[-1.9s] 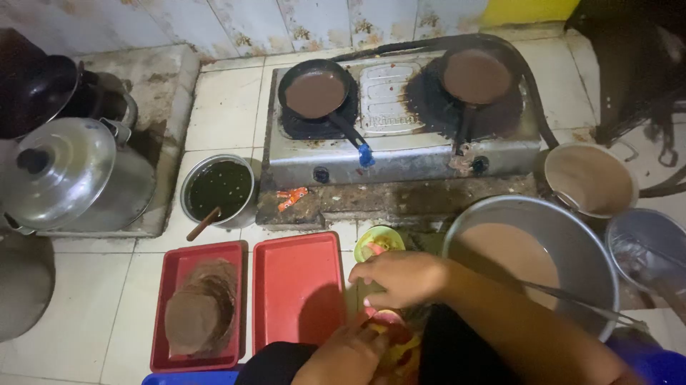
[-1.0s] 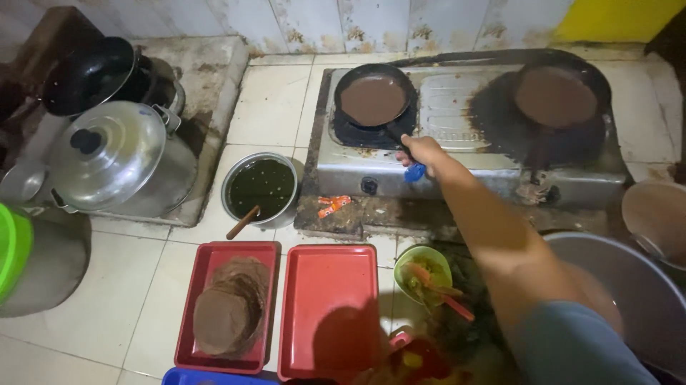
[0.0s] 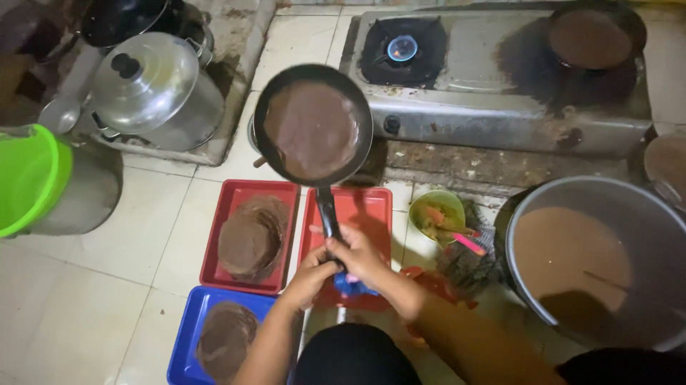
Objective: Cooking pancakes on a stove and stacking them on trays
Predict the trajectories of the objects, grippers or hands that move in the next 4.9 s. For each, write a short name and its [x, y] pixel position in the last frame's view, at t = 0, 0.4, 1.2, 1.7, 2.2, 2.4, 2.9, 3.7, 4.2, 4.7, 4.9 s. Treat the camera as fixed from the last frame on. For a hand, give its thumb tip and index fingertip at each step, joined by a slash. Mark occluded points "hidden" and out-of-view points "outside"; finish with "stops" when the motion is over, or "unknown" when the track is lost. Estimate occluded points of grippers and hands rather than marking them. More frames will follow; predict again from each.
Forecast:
black frying pan with blue handle tie: [313, 128] [315, 214] [313, 228] [290, 238] [307, 232] [286, 217] [286, 218] [295, 216] [312, 221] [352, 220] [352, 218]
thin chocolate pancake: [311, 128] [313, 210] [313, 223] [302, 241] [354, 245] stops
butter-covered pastry brush: hidden [437, 318] [437, 318] [437, 318] [437, 318] [437, 318] [437, 318] [437, 269] [423, 258] [351, 262] [375, 245]
left hand: [338, 267]/[346, 250] [321, 305]/[324, 309] [314, 325]/[315, 332] [299, 321]/[295, 326] [298, 306]/[290, 311] [291, 302]/[286, 305] [300, 312]/[299, 315] [308, 311]/[301, 317] [316, 313]/[311, 315] [337, 322]/[334, 323] [338, 322]/[336, 324]
right hand: [326, 246]/[319, 227] [339, 293]/[336, 291] [290, 247]/[294, 242] [308, 238]/[310, 233] [377, 257]/[377, 251] [399, 257]/[397, 250] [448, 258]/[452, 254] [440, 270]/[440, 266] [423, 263]/[419, 253] [376, 257]/[369, 246] [388, 252]/[379, 241]

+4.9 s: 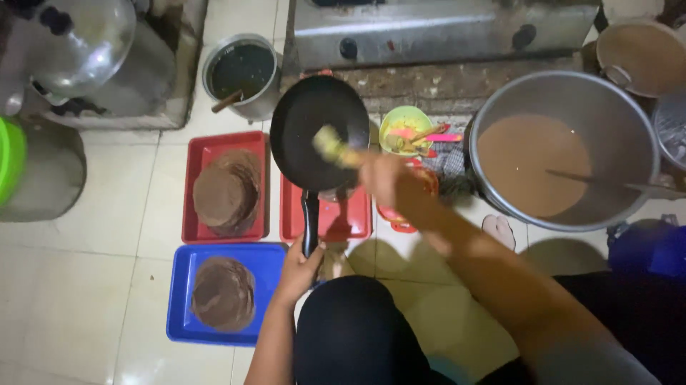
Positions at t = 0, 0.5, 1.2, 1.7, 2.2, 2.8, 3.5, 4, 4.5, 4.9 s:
black frying pan with blue handle tie: [319, 135] [327, 131] [320, 123] [317, 120] [320, 55] [411, 26] [415, 40] [430, 52] [437, 65] [458, 87]
butter-covered pastry brush: [343, 153] [316, 150] [308, 153] [349, 179] [434, 217] stops
long metal ladle: [609, 183] [609, 183] [609, 183] [609, 183] [609, 183] [571, 190] [549, 200] [549, 205] [531, 170] [548, 176]
left hand: [323, 245]/[322, 248] [325, 245]/[323, 247] [326, 242]/[324, 241] [322, 230]/[318, 227] [330, 212]/[324, 210] [407, 171]/[400, 175] [420, 173]/[413, 174] [425, 183]/[419, 184] [426, 190]/[420, 192] [430, 198]/[415, 184]
right hand: [362, 171]/[353, 163] [346, 160]/[332, 152] [341, 160]/[335, 152] [381, 189]/[369, 178] [466, 155]/[470, 155] [622, 204]/[651, 196] [590, 212]/[584, 210] [580, 221]/[578, 211] [558, 181]/[553, 181] [622, 190]/[604, 195]

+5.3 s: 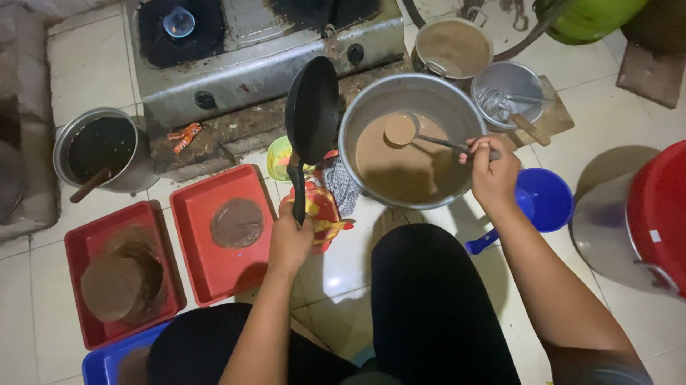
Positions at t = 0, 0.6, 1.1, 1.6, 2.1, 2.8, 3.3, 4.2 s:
black frying pan with blue handle tie: [313, 113] [305, 127] [366, 136] [361, 136] [379, 141] [322, 144] [347, 145] [314, 158]
long metal ladle: [434, 140] [439, 144] [422, 122] [404, 139] [443, 102] [453, 152] [451, 164] [443, 171]
left hand: [310, 219]/[301, 213] [318, 210]/[314, 216] [358, 216]/[356, 220] [355, 216]/[354, 220] [361, 224]/[354, 235] [329, 226]/[330, 231] [346, 235]/[341, 240] [316, 237]/[313, 244]
right hand: [482, 146]/[470, 157] [508, 139]/[492, 152] [499, 103]/[481, 124] [464, 126]/[450, 139] [545, 95]/[526, 105] [527, 160]/[516, 162] [500, 162]/[486, 168] [480, 181]/[481, 175]

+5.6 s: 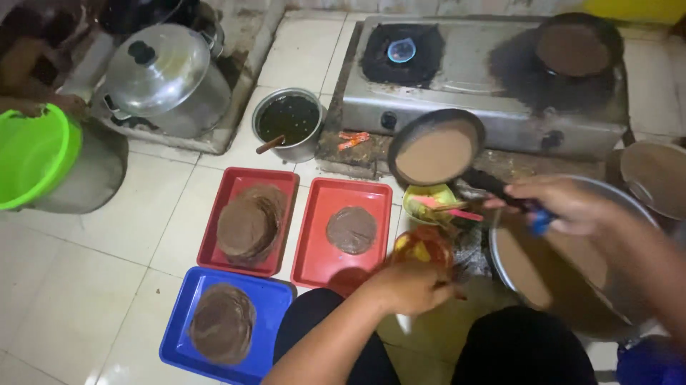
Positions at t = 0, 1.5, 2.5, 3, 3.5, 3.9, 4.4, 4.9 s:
black frying pan with blue handle tie: [438, 151] [394, 43] [391, 37] [389, 47] [385, 45] [386, 53] stops
black frying pan with brownish handle tie: [578, 47] [578, 47] [578, 47] [578, 47] [578, 47] [578, 47] [550, 64] [513, 37]
thin chocolate pancake: [572, 49] [572, 49] [572, 49] [572, 49] [572, 49] [572, 49] [572, 49] [516, 31]
left hand: [454, 293]/[448, 298] [423, 264]/[409, 252] [427, 266]/[414, 248] [429, 266]/[412, 250] [435, 277]/[418, 249] [435, 286]/[416, 251] [413, 294]/[412, 273] [413, 220]/[416, 217]
right hand: [511, 192]/[495, 202] [416, 84]/[406, 90] [415, 90]/[406, 93] [416, 85]/[407, 96] [409, 99]/[417, 88] [496, 110]/[496, 92] [539, 107]/[516, 115] [526, 117]/[517, 125]

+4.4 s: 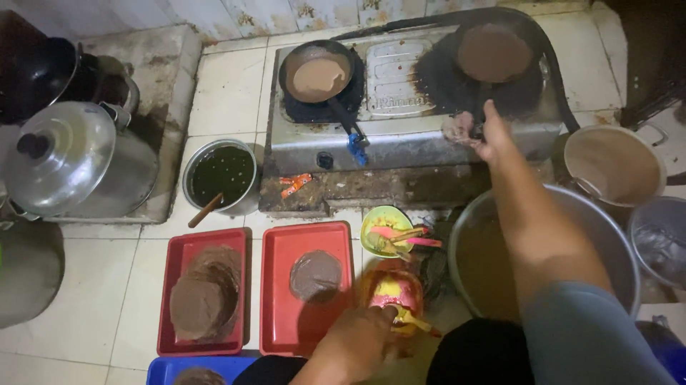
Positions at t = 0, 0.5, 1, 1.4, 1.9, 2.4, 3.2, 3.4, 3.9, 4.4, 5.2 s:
black frying pan with brownish handle tie: [496, 51] [446, 47] [127, 196] [155, 289] [197, 295] [215, 297] [252, 274] [250, 272] [217, 273] [224, 289] [244, 273]
thin chocolate pancake: [494, 52] [446, 43] [127, 195] [157, 289] [195, 296] [205, 312] [279, 263] [314, 269] stops
butter-covered pastry brush: [411, 319] [411, 319] [411, 319] [411, 319] [411, 319] [411, 319] [411, 319] [411, 319] [411, 319] [398, 302] [382, 275]
left hand: [393, 351]/[389, 322] [371, 288]/[376, 276] [220, 279]/[248, 296] [250, 336]/[251, 336] [253, 370]/[253, 370] [261, 371]/[258, 373] [272, 358]/[264, 356] [273, 349]/[267, 347] [254, 339]/[258, 351] [263, 356]/[263, 367] [275, 355]/[273, 359]
right hand: [492, 102]/[471, 114] [475, 137]/[467, 146] [237, 276]/[239, 271] [254, 357]/[247, 342] [212, 296]/[211, 291] [193, 291]/[200, 283] [297, 247]/[301, 252] [336, 248]/[344, 244] [398, 279]/[399, 279] [400, 313]/[406, 291] [393, 277]/[384, 259]

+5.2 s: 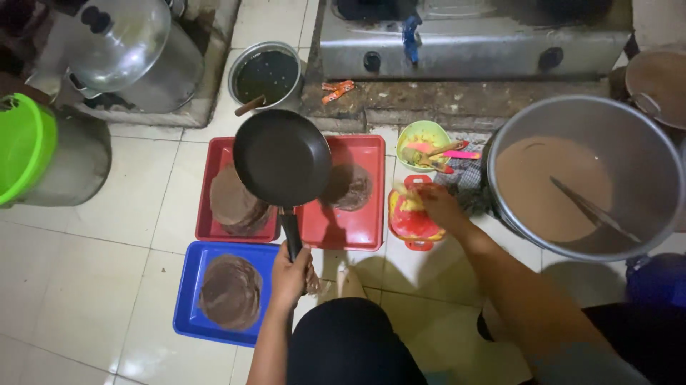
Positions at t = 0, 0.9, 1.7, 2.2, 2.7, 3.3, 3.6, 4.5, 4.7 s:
black frying pan with brownish handle tie: [282, 159] [316, 153] [320, 138] [321, 138] [312, 98] outside [468, 45] [487, 69] [476, 65]
butter-covered pastry brush: [409, 194] [326, 120] [313, 162] [367, 159] [439, 219] stops
long metal ladle: [593, 210] [593, 210] [593, 210] [593, 210] [593, 210] [593, 210] [581, 189] [587, 172] [603, 194]
left hand: [305, 245]/[302, 249] [321, 253]/[318, 255] [330, 245]/[325, 236] [324, 246]/[320, 235] [323, 243]/[320, 242] [439, 173]/[435, 171] [443, 162]/[436, 176] [461, 173]/[456, 176] [455, 171]/[450, 175]
right hand: [419, 198]/[412, 182] [350, 146]/[342, 144] [344, 177]/[329, 167] [391, 176]/[376, 166] [442, 197]/[442, 193] [624, 227]/[640, 213] [615, 223]/[636, 217] [600, 177]/[589, 177] [622, 214]/[616, 214]

